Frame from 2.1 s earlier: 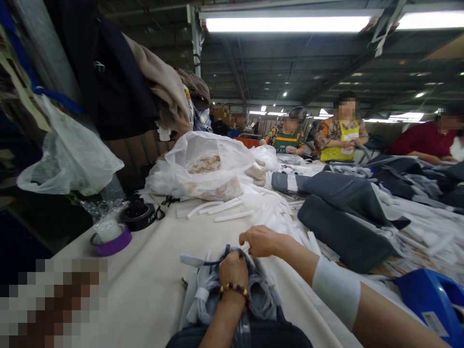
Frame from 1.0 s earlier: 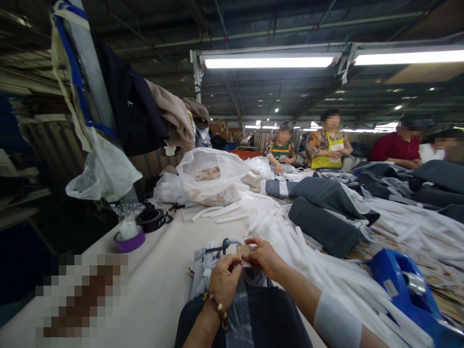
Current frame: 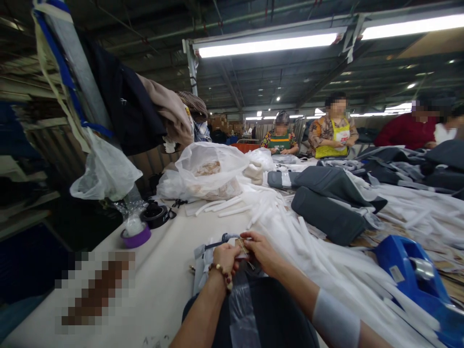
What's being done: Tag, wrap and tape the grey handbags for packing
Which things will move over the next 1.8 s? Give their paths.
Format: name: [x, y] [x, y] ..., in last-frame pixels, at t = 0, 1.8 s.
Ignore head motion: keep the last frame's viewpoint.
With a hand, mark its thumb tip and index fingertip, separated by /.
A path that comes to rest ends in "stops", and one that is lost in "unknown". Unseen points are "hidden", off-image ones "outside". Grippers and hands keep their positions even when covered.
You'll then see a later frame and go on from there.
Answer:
right hand: [242, 242]/[238, 237] [310, 287]/[304, 278]

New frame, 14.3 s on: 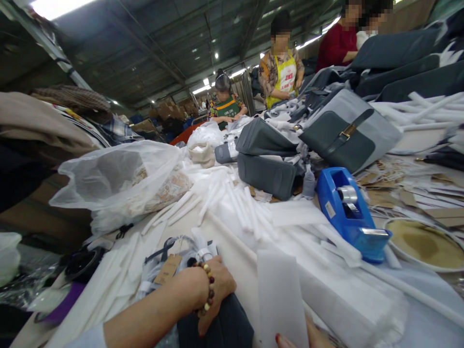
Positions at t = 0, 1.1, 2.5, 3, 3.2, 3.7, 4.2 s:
white foam sheet: hidden [229, 335] outside [44, 332] [8, 340] outside outside

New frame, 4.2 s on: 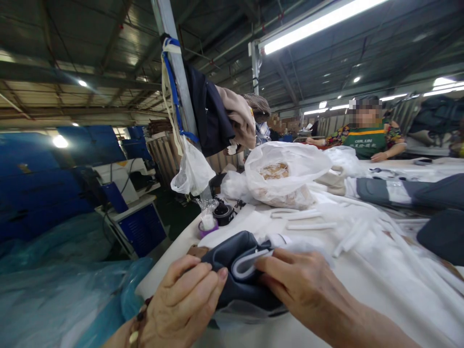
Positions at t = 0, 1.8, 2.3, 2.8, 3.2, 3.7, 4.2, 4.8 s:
dark grey handbag: [238, 276] [247, 275] [255, 278] [254, 279] [269, 289] [305, 346] outside hidden
white foam sheet: [250, 264] [263, 257] [269, 260] [278, 269] [292, 282] outside hidden hidden
left hand: [206, 282]/[224, 279] [225, 277]/[243, 275] unknown
right hand: [266, 270]/[258, 278] [271, 269]/[280, 288] [272, 277]/[282, 299] [277, 289]/[284, 309] [306, 344]/[284, 322] outside outside outside

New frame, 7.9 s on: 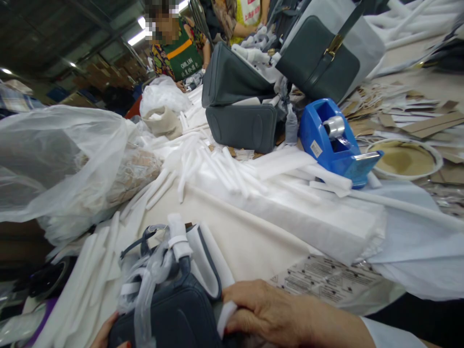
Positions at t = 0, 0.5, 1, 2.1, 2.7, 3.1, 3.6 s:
dark grey handbag: [168, 311] [176, 312] [176, 318] [197, 310] [199, 303] [210, 259] [154, 273]
white foam sheet: [226, 295] [216, 255] [216, 260] hidden hidden hidden hidden
right hand: [228, 334]/[222, 328] [226, 302]/[218, 300] [230, 308]/[231, 316] [231, 278]/[235, 235] [226, 271]/[223, 236] outside outside/[142, 333]

